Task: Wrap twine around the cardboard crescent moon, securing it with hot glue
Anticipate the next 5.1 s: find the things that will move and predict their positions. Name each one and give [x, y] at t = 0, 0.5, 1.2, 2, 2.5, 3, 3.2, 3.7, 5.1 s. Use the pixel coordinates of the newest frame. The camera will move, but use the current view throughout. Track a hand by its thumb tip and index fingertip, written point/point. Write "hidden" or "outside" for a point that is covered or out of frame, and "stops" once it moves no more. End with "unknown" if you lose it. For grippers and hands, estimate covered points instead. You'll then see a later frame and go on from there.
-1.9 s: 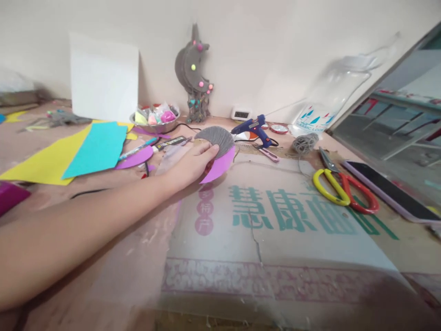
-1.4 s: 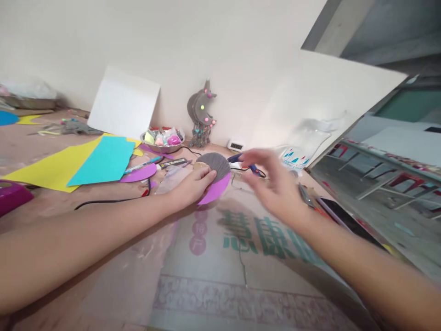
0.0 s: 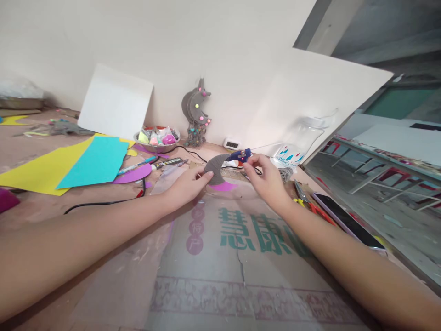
blue hot glue gun: [241, 157] [240, 158] [263, 156] [250, 191] [248, 192] [248, 192] [248, 192] [249, 191] [253, 184]
strand of gray twine: [238, 168] hidden hidden [214, 191] stops
left hand: [215, 173]/[215, 181] [215, 173]/[208, 181] stops
right hand: [245, 166]/[246, 168] [241, 165]/[245, 160] [250, 163]/[248, 164] [239, 196]/[243, 197] [237, 197]/[241, 197] [237, 197]/[242, 198] [236, 198]/[242, 198] [238, 195]/[240, 193] [243, 188]/[244, 182]

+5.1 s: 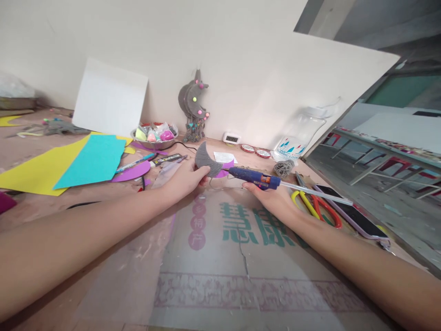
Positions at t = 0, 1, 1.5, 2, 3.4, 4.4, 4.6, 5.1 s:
blue hot glue gun: [254, 177] [256, 176] [256, 177] [253, 183] [272, 159] [238, 152] stops
strand of gray twine: [215, 186] [215, 186] [215, 186] [215, 186] hidden hidden hidden [228, 187]
left hand: [209, 170]/[207, 176] [209, 172]/[207, 177] [210, 169]/[207, 175] [209, 167]/[207, 175] [211, 170]/[205, 178] [212, 165]/[212, 162] [211, 167]/[212, 169] [208, 175]/[211, 165]
right hand: [244, 182]/[245, 176] [246, 180]/[247, 178] [245, 181]/[248, 181] [242, 189]/[247, 187] [261, 161]/[255, 169] [247, 163]/[245, 160] [232, 186]/[227, 173] [231, 190]/[235, 188]

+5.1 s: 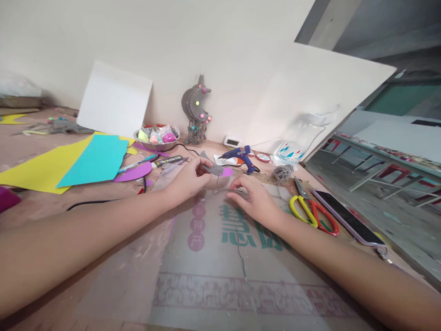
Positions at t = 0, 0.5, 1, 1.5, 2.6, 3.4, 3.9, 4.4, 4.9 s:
right hand: [231, 193]/[234, 191] [238, 187]/[239, 197] [241, 183]/[240, 188] [228, 200]/[220, 190] [228, 197]/[226, 195] [232, 193]/[237, 195] [233, 192]/[243, 201] [238, 187]/[224, 184] [225, 200]/[224, 200]

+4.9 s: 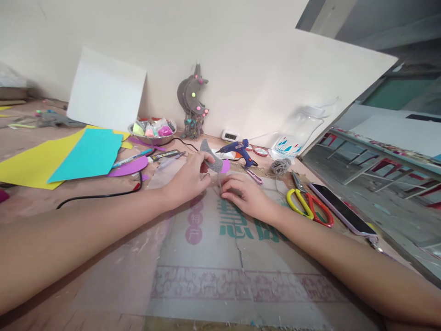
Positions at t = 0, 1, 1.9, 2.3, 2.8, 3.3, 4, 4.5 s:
twine-wrapped purple crescent moon: [216, 163] [218, 170] [217, 175] [219, 177] [219, 175] [218, 175] [220, 178] [218, 169]
strand of gray twine: [220, 187] [231, 175] [233, 177] [237, 174] [234, 171] [231, 174] [232, 177] [240, 173]
left hand: [207, 175]/[212, 163] [214, 167]/[212, 165] [212, 166]/[206, 175] [215, 168]/[212, 176] [214, 166]/[210, 175] [212, 166]/[209, 174] [214, 170]/[211, 177] [212, 163]/[210, 167]
right hand: [223, 194]/[222, 194] [235, 178]/[228, 172] [236, 176]/[237, 179] [241, 171]/[242, 174] [242, 170]/[235, 168] [236, 175]/[230, 173] [233, 178]/[234, 179] [246, 166]/[242, 171]

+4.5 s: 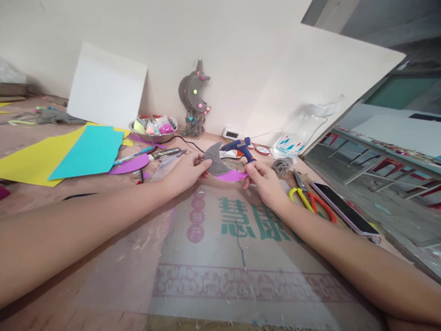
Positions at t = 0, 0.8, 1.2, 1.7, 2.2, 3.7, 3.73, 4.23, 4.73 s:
twine-wrapped purple crescent moon: [220, 167] [226, 168] [225, 170] [225, 171] [222, 169] [222, 178] [222, 179] [224, 183] [213, 182]
strand of gray twine: [243, 171] [239, 170] [238, 171] [238, 172] [236, 172] [231, 179] [231, 180] [233, 181] hidden
left hand: [214, 161]/[212, 165] [218, 177]/[221, 170] [218, 180]/[219, 175] [216, 182]/[218, 177] [216, 166]/[216, 154] [220, 170]/[216, 177] [220, 171]/[217, 177] [222, 175]/[218, 181] [211, 166]/[207, 174]
right hand: [249, 164]/[245, 169] [241, 170]/[241, 170] [240, 171]/[239, 171] [239, 172]/[239, 172] [238, 174]/[238, 171] [235, 176]/[230, 182] [235, 176]/[230, 182] [236, 177]/[234, 185] [250, 171]/[248, 163]

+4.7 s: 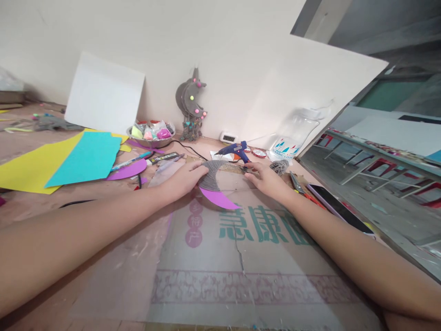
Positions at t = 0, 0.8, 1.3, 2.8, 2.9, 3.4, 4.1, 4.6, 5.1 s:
twine-wrapped purple crescent moon: [210, 186] [218, 186] [219, 190] stops
small pink thread snips: [248, 171] [233, 176] [230, 182] stops
left hand: [208, 170]/[204, 178] [217, 175]/[212, 182] [216, 178]/[214, 185] stops
right hand: [246, 174]/[244, 166] [236, 182]/[229, 171] [232, 185]/[227, 175] [233, 187]/[227, 179] stops

